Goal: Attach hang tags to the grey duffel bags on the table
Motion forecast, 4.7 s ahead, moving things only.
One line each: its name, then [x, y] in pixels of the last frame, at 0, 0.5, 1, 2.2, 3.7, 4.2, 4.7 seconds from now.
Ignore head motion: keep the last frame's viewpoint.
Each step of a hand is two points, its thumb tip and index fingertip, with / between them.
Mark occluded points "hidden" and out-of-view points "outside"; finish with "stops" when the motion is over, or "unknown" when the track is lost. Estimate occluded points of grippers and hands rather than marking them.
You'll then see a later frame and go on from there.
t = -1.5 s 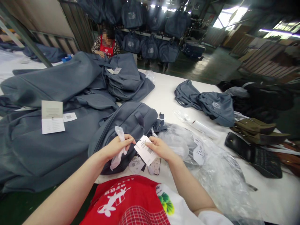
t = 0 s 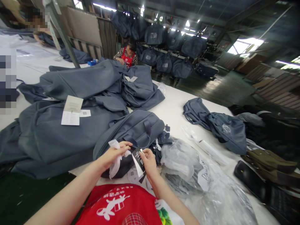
grey duffel bag: [128, 137] [128, 137] [132, 138] [131, 140] [131, 143] [131, 141] [133, 140]
bunch of black and white hang tags: [138, 161] [133, 160] [112, 168] [118, 146] [125, 145] [123, 148] hidden
small white cloth: [116, 156] [123, 160] [106, 157] [129, 131] [110, 146] [110, 148] hidden
left hand: [130, 148]/[130, 151] [133, 150]/[124, 137] [121, 153]/[121, 137] [128, 136]/[127, 129] [126, 133]/[123, 136] [125, 135]/[123, 137] unknown
right hand: [140, 152]/[142, 153] [136, 158]/[139, 149] [132, 149]/[132, 147] [127, 128]/[128, 128] [133, 133]/[135, 137] [131, 143]/[126, 139] [116, 172]/[117, 153]

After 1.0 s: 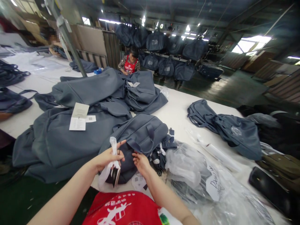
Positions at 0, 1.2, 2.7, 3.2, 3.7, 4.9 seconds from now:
bunch of black and white hang tags: [116, 173] [121, 152] [129, 150] [127, 153] hidden [133, 154]
small white cloth: [110, 161] [132, 136] [114, 150] [114, 153] hidden hidden
left hand: [124, 157]/[124, 142] [131, 141]/[130, 134] [129, 137]/[127, 141] [128, 139]/[126, 142] unknown
right hand: [136, 154]/[135, 152] [130, 133]/[132, 133] [136, 138]/[138, 141] [134, 148]/[130, 143] [120, 177]/[121, 158] [138, 157]/[136, 164]

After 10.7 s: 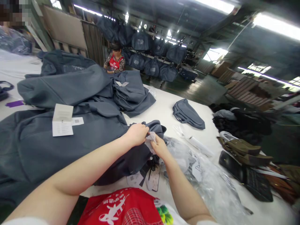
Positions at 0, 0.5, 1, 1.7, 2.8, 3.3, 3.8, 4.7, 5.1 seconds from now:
small white cloth: [151, 140] [157, 130] [146, 127] [148, 140] [112, 158] hidden hidden hidden hidden
folded grey shoulder strap: hidden hidden hidden hidden hidden hidden hidden [138, 125] [136, 117]
left hand: [146, 138]/[146, 133] [142, 137]/[144, 135] [140, 129]/[138, 127] [83, 180]/[75, 188] [110, 146]/[109, 151] [110, 153]/[106, 162] [108, 150]/[108, 154] [99, 176]/[97, 176] [99, 175]/[105, 176]
right hand: [152, 141]/[148, 133] [156, 130]/[154, 127] [147, 131]/[142, 124] [150, 139]/[148, 137] [120, 163]/[120, 162] unknown

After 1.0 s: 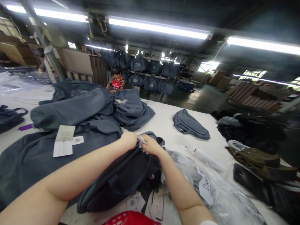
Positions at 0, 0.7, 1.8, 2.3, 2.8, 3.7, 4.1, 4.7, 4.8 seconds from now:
grey duffel bag: [122, 175] [123, 172] [123, 177] [122, 178] [122, 177] [123, 176] [125, 173] [124, 170] [122, 167]
small white cloth: [142, 142] [144, 155] [108, 177] hidden hidden hidden hidden hidden hidden
folded grey shoulder strap: hidden hidden hidden hidden hidden [137, 140] [133, 132] [67, 175] [79, 193]
left hand: [136, 144]/[135, 142] [77, 206]/[68, 215] [106, 164]/[106, 169] [105, 172]/[102, 182] [105, 169]/[105, 173] [94, 200]/[91, 200] [93, 198]/[100, 199] [95, 188]/[95, 177] [92, 185]/[92, 176]
right hand: [143, 145]/[137, 138] [146, 155]/[144, 152] [116, 183]/[116, 182] unknown

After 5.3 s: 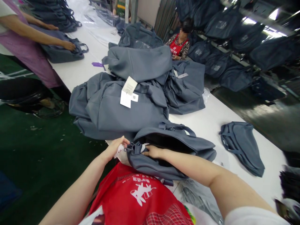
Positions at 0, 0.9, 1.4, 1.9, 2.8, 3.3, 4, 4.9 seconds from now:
grey duffel bag: [169, 152] [170, 152] [170, 152] [169, 151] [169, 151] [169, 150] [162, 148] [174, 161]
left hand: [126, 139]/[129, 144] [125, 144]/[126, 146] [127, 149]/[127, 151] [126, 150]/[127, 150] [125, 150]/[124, 152] [128, 151]/[127, 152] [130, 142]/[130, 141] unknown
right hand: [142, 154]/[141, 151] [134, 151]/[136, 153] [130, 149]/[134, 151] [131, 149]/[134, 152] [131, 150]/[134, 152] [131, 151]/[135, 152] [172, 145]/[171, 146] [202, 189]/[203, 190]

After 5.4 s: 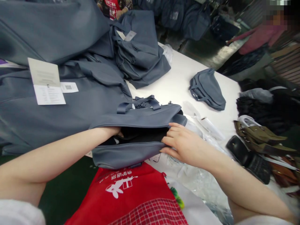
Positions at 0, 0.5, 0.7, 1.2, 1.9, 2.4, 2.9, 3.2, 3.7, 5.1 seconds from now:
grey duffel bag: [136, 134] [134, 134] [131, 133] [138, 135] [135, 128] [129, 124] [128, 123] [131, 123] [128, 127] [131, 124]
small white cloth: hidden hidden hidden hidden hidden hidden [57, 156] [72, 158] [111, 159] [121, 161]
right hand: [160, 152]/[165, 150] [156, 125]/[154, 127] [177, 115]/[172, 109] [173, 116]/[168, 113] [165, 121]/[159, 107] [161, 109]/[160, 106] [157, 110]/[157, 111] [139, 158]/[136, 155] [141, 108]/[139, 104] [138, 149]/[137, 149]

